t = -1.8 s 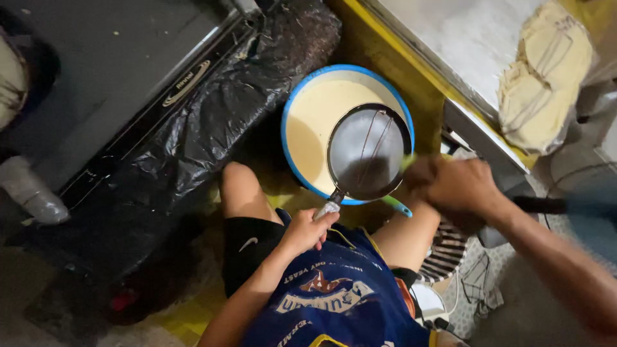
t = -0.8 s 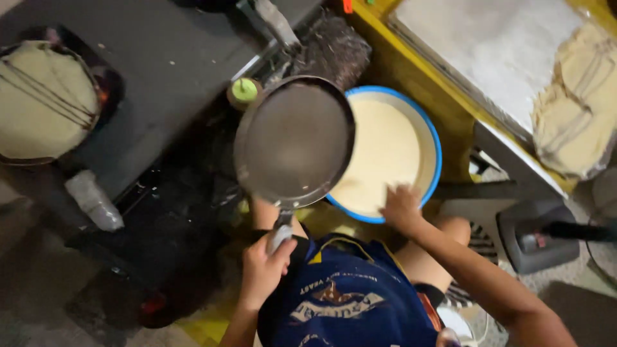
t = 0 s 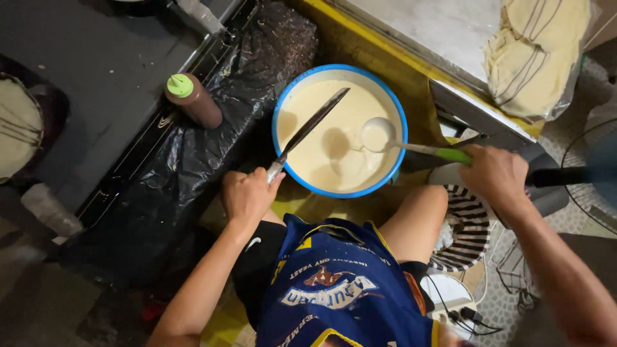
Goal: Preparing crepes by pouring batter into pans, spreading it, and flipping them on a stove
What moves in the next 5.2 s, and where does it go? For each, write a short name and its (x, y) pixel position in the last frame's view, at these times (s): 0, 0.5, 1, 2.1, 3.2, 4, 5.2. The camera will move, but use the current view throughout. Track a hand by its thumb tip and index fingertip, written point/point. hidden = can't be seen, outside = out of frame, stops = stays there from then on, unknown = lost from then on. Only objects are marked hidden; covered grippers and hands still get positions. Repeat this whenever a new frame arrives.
small frying pan with wrapped handle: (314, 121) (307, 108) (302, 111) (360, 132) (366, 138) (327, 133) (340, 124)
ladle with green handle: (415, 147) (366, 123) (357, 111) (411, 129) (413, 119) (409, 143) hidden
left hand: (282, 177)/(261, 184) (286, 155)/(283, 175) (297, 182)/(307, 196) (324, 195)/(321, 205) (323, 197)/(321, 211) (292, 192)/(270, 194) (321, 204)/(322, 207)
right hand: (464, 165)/(462, 157) (418, 161)/(412, 137) (413, 150)/(403, 127) (454, 187)/(457, 161) (452, 176)/(454, 149) (439, 183)/(444, 164) (111, 210)/(129, 217)

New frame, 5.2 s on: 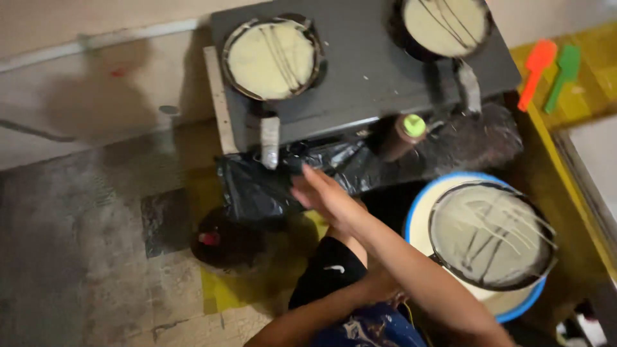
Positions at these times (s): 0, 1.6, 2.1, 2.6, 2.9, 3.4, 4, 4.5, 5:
small frying pan with wrapped handle: (490, 236) hidden hidden (269, 60) stops
small frying pan with wrapped handle: (272, 59) outside outside (280, 129) (337, 156) (476, 271) (428, 175) (340, 145) (442, 227)
chocolate squeeze bottle with green cap: (403, 137) (403, 137) (403, 137) (403, 137) (447, 154) (539, 344) (549, 248) (453, 183) (387, 139)
ladle with green handle: hidden (484, 332) (484, 332) (484, 332) (484, 332) (484, 332) (484, 332) (493, 318) (503, 304)
right hand: (307, 168)/(297, 176) outside outside/(583, 289) (383, 161)/(433, 136) (431, 153)/(460, 137) (507, 327)/(526, 311) (528, 240)/(550, 225) (391, 184)/(416, 163) (503, 319)/(505, 319)

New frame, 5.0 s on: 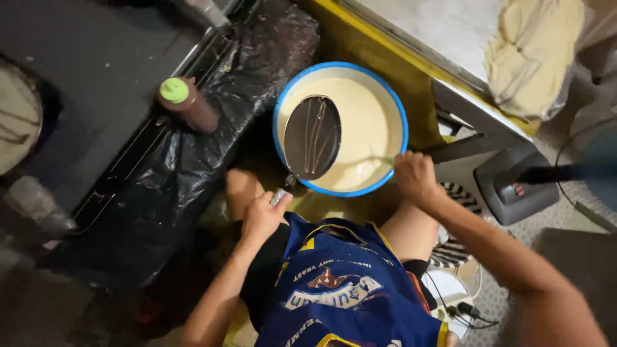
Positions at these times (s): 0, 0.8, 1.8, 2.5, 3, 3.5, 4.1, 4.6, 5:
small frying pan with wrapped handle: (312, 138) (324, 114) (340, 110) (366, 132) (363, 130) (351, 137) (341, 126) (300, 62) outside
ladle with green handle: (386, 161) (376, 132) (371, 133) (414, 134) (421, 123) (394, 169) (377, 184) (388, 189) (388, 189)
left hand: (290, 195)/(274, 205) (294, 161)/(288, 174) (318, 159)/(317, 175) (329, 193)/(320, 203) (323, 192)/(320, 200) (290, 191)/(281, 176) (295, 180)/(283, 182) (285, 133)/(287, 148) (188, 17)/(202, 35)
right hand: (402, 167)/(403, 165) (423, 168)/(423, 144) (415, 173)/(412, 148) (459, 180)/(458, 159) (456, 173)/(462, 150) (418, 188)/(414, 181) (381, 199)/(385, 182) outside/(191, 17) outside

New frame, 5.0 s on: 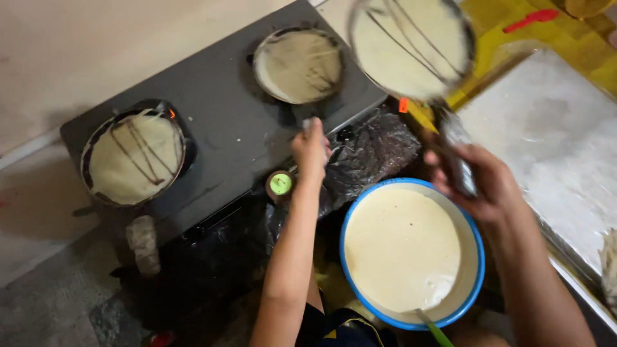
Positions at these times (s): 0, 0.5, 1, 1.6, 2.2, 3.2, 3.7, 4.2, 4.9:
small frying pan with wrapped handle: (411, 43) outside outside (462, 153) (184, 222) (420, 294) (136, 234) (359, 258) (414, 258)
chocolate squeeze bottle with green cap: (281, 187) (281, 187) (281, 187) (281, 187) (300, 187) outside (289, 199) stops
ladle with green handle: (433, 329) (433, 329) (433, 329) (433, 329) (433, 329) (433, 329) (433, 329) (437, 326) (502, 326)
left hand: (316, 121)/(320, 136) (284, 125)/(295, 133) (325, 244)/(342, 264) (464, 298)/(446, 255) (224, 317)/(223, 323) (371, 346)/outside (222, 328)/(225, 341) (324, 326)/(315, 338) (357, 286)/(335, 284)
right hand: (457, 150)/(430, 147) outside outside (476, 265)/(446, 279) (287, 200)/(305, 178) outside/(477, 339) (278, 214)/(299, 182) (447, 331)/(447, 334) outside/(544, 344)

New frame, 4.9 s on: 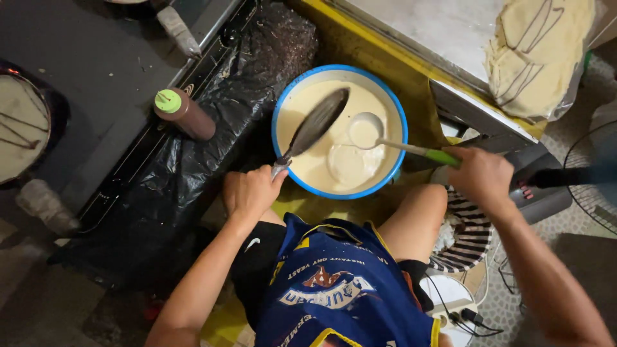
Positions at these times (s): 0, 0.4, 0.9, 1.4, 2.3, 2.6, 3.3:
small frying pan with wrapped handle: (318, 122) (315, 112) (300, 108) (342, 138) (330, 130) (348, 135) (331, 126)
ladle with green handle: (405, 147) (369, 125) (351, 114) (372, 128) (413, 136) (390, 173) (355, 191)
left hand: (286, 173)/(268, 181) (292, 159)/(291, 176) (302, 181)/(308, 193) (314, 172)/(309, 189) (303, 190)/(285, 196) (289, 189)/(276, 183) (299, 184)/(285, 187)
right hand: (450, 169)/(445, 152) (416, 160)/(410, 136) (408, 150)/(397, 130) (411, 172)/(411, 146) (439, 175)/(444, 154) (410, 192)/(411, 185) (348, 205)/(355, 188)

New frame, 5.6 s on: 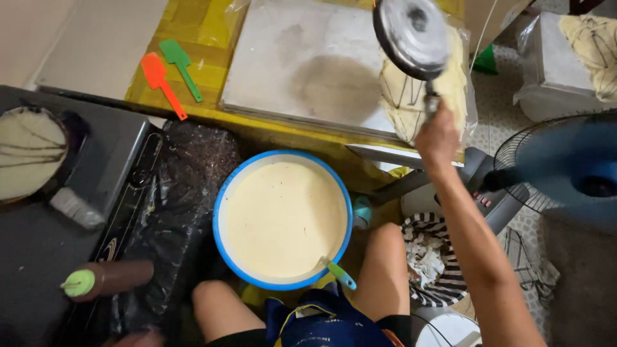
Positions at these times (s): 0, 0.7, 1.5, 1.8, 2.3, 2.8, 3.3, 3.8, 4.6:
small frying pan with wrapped handle: (412, 35) outside (292, 241) (282, 240) outside (103, 280) (292, 178) (446, 270) (455, 284)
chocolate squeeze bottle with green cap: (108, 279) (108, 279) (327, 291) (339, 291) (128, 252) (126, 245) (126, 245) hidden hidden
green spatula: (179, 67) (179, 67) (179, 67) (179, 67) (179, 67) (178, 61) (369, 100) (490, 291) (519, 300)
left hand: (175, 338)/(193, 316) outside (284, 323)/(285, 335) (274, 326)/(278, 336) outside outside/(170, 343) (265, 256)/(281, 276) (421, 293)/(421, 315) (428, 293)/(425, 316)
right hand: (423, 126)/(431, 105) (120, 297)/(126, 227) (306, 307)/(320, 277) (315, 301)/(328, 263) (140, 271)/(138, 228) (198, 95)/(197, 72) (377, 160)/(376, 148) (481, 315)/(481, 310) (502, 332)/(502, 322)

